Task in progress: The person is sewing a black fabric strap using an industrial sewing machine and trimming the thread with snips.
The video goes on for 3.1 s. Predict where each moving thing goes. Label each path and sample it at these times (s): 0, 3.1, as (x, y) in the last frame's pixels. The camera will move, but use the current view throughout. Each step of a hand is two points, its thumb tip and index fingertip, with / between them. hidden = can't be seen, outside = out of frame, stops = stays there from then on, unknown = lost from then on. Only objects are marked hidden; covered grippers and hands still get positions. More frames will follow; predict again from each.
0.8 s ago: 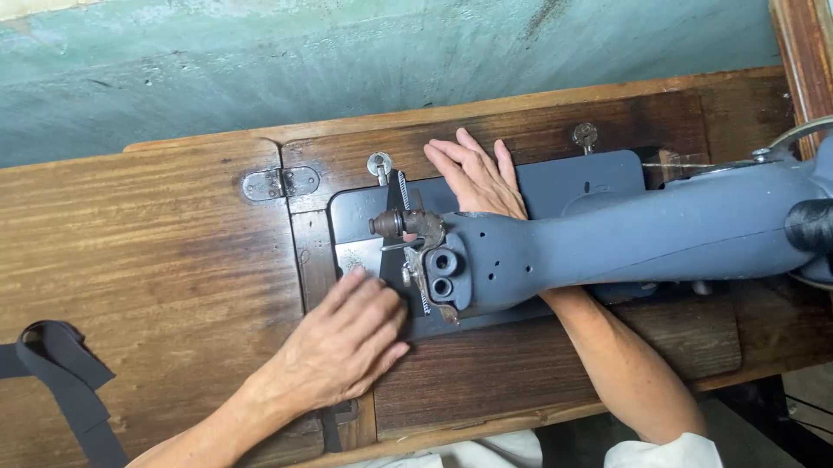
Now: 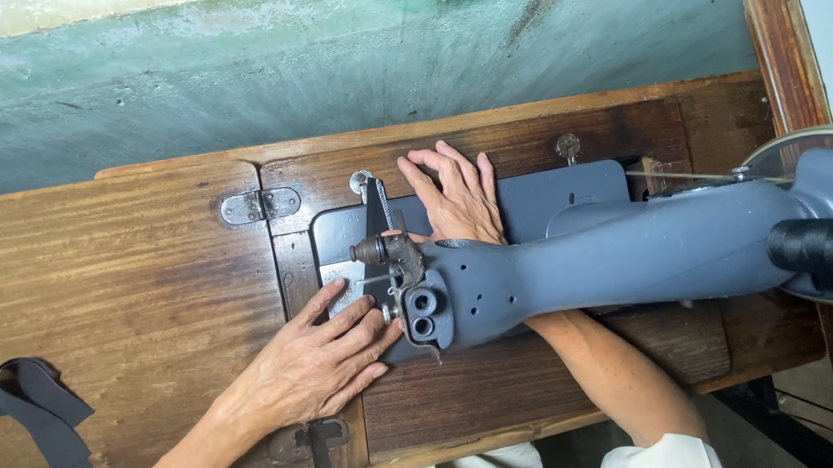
triangular black fabric piece: (377, 241) (371, 264)
right hand: (388, 234)/(400, 161) (339, 417)/(341, 350)

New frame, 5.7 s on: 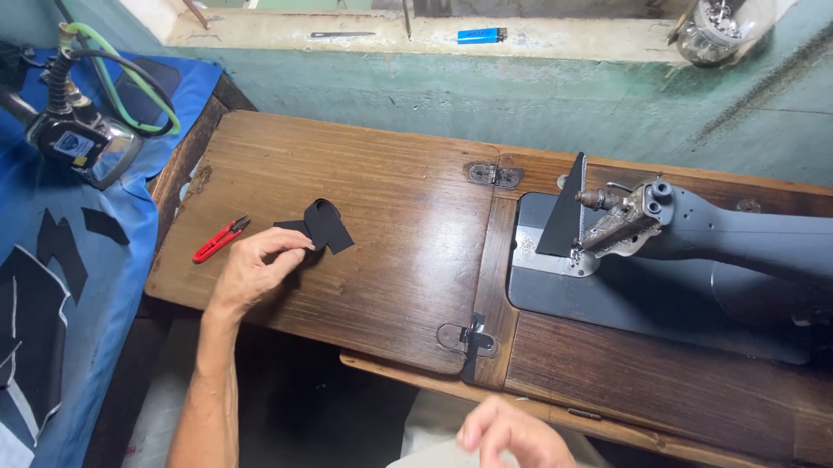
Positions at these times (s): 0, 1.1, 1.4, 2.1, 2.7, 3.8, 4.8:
long black fabric strap: (310, 244) (514, 306) (605, 314) (578, 290) (575, 283) (579, 310) (580, 309)
left hand: (301, 253)/(311, 249) (471, 250)/(472, 253) (539, 273)/(548, 277) (562, 268)/(549, 260) (565, 262)/(554, 250) (557, 298)/(581, 271) (557, 296)/(584, 269)
right hand: outside (535, 368)/(530, 367) (640, 374)/(643, 362) (558, 310)/(584, 295) (571, 324)/(561, 284) (609, 304)/(617, 287) (583, 297)/(593, 277)

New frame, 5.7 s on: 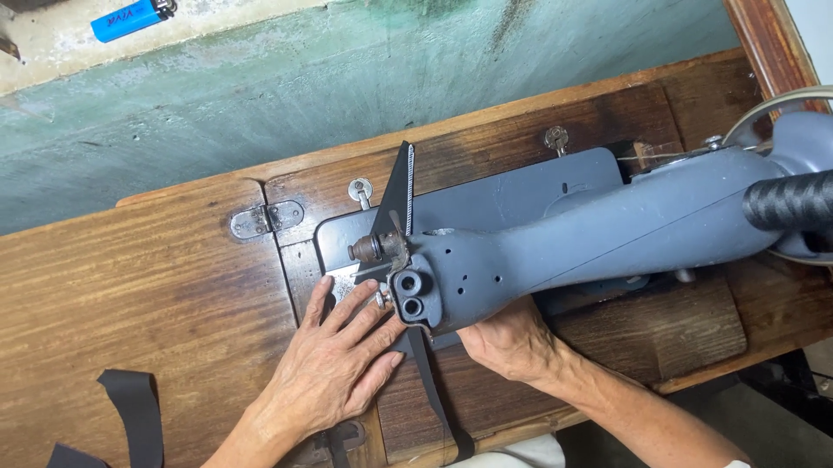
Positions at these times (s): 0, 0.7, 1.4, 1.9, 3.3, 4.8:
triangular black fabric piece: (393, 218) (395, 207) (389, 205) (389, 205) (389, 205) (383, 188)
left hand: (397, 354)/(410, 315) (393, 355)/(397, 324) (393, 348)/(390, 323) (385, 364)/(407, 329) (385, 370)/(414, 334) (382, 374)/(403, 341)
right hand: (414, 249)/(420, 221) (400, 191)/(377, 170) (465, 424)/(486, 340) (440, 395)/(417, 378) (428, 399)/(411, 379) (436, 383)/(415, 362)

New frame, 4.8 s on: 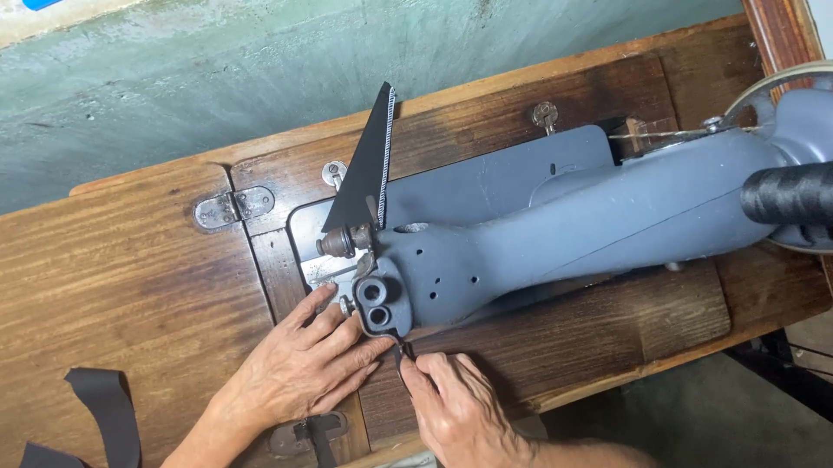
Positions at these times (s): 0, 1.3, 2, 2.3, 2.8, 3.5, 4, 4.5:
long black fabric strap: (402, 354) (400, 345) (393, 346) (391, 343) (395, 339) (397, 333) (391, 323) (389, 322)
triangular black fabric piece: (364, 175) (363, 170) (360, 158) (359, 156) (360, 150) (357, 146) (359, 140) (354, 128)
left hand: (369, 370)/(389, 335) (368, 366)/(393, 332) (371, 346)/(367, 327) (372, 344)/(365, 328) (372, 364)/(390, 334) (368, 370)/(393, 336) (372, 355)/(380, 330) (370, 353)/(368, 328)
right hand: (423, 378)/(402, 357) (416, 374)/(400, 356) (416, 360)/(393, 344) (419, 355)/(387, 333) (425, 373)/(402, 356) (422, 364)/(400, 351) (423, 356)/(402, 346) (422, 371)/(399, 349)

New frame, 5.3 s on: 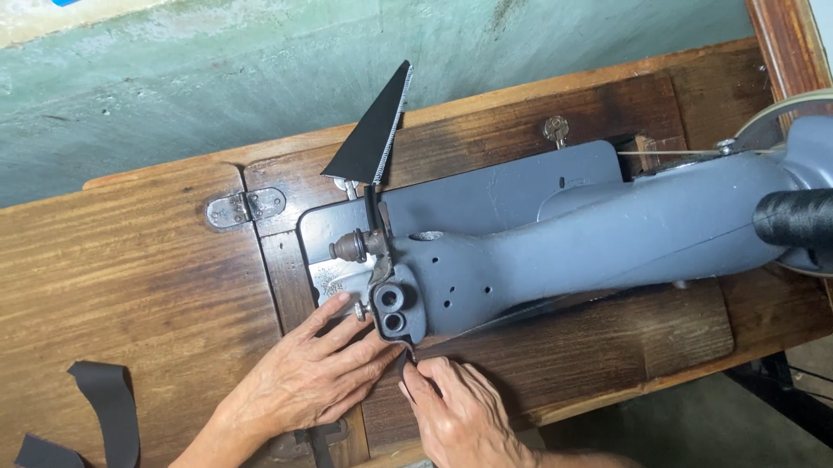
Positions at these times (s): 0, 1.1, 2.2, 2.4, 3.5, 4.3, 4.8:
long black fabric strap: (396, 319) (391, 306) (388, 287) (389, 282) (383, 260) (380, 242) (378, 238)
triangular black fabric piece: (371, 138) (359, 130) (357, 122) (356, 119) (345, 123) (345, 122) (334, 122)
left hand: (372, 378)/(397, 346) (377, 356)/(378, 333) (373, 373)/(399, 340) (372, 376)/(396, 341) (378, 351)/(375, 328) (376, 373)/(396, 338) (377, 374)/(399, 338)
right hand: (405, 384)/(404, 366) (415, 367)/(400, 352) (402, 377)/(408, 362) (396, 379)/(408, 359) (427, 378)/(398, 340) (426, 367)/(408, 354) (392, 369)/(411, 354)

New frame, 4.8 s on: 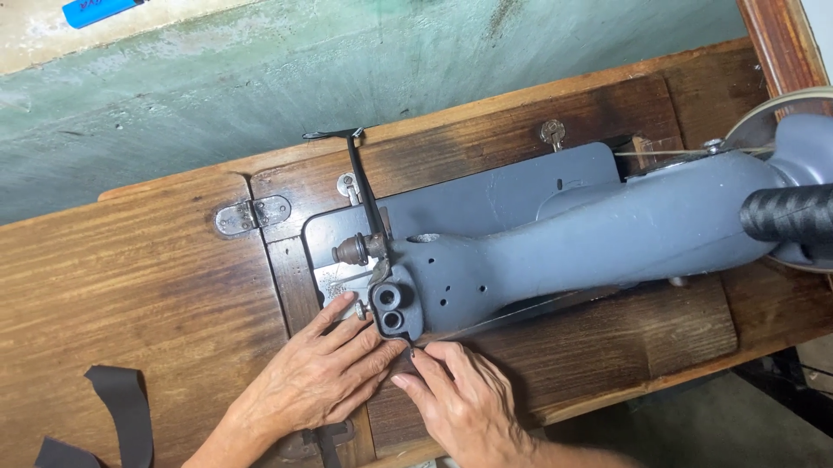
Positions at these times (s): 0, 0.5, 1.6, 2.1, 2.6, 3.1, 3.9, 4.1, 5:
long black fabric strap: (380, 244) (377, 237) (376, 229) (376, 227) (373, 224) (372, 220) (371, 216) stops
left hand: (381, 377)/(402, 341) (383, 366)/(395, 344) (383, 361)/(391, 339) (384, 358)/(385, 344) (381, 364)/(398, 340) (384, 361)/(396, 345) (380, 342)/(380, 327) (378, 340)/(369, 332) (375, 349)/(373, 336)
right hand: (396, 371)/(414, 356) (407, 357)/(413, 359) (433, 349)/(413, 345) (436, 347)/(416, 347) (414, 353)/(415, 353) (416, 349)/(418, 354) (430, 343)/(419, 349) (432, 348)/(423, 354) (406, 387)/(416, 335)

